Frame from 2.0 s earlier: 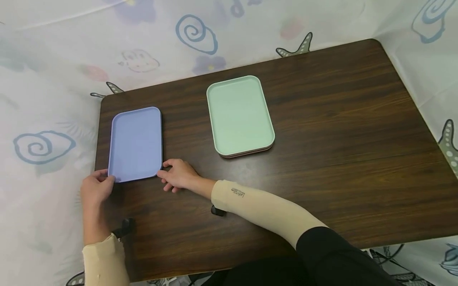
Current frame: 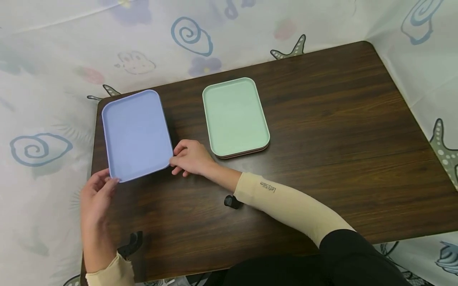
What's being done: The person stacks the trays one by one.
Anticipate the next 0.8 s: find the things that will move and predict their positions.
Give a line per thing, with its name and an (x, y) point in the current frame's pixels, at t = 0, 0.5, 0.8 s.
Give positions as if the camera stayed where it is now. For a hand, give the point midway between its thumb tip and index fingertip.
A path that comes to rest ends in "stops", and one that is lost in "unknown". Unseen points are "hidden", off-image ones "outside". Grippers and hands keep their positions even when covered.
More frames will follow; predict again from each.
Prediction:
blue plastic tray: (137, 135) (150, 127) (163, 122)
left hand: (111, 174) (124, 166) (136, 162)
right hand: (167, 159) (183, 151) (197, 147)

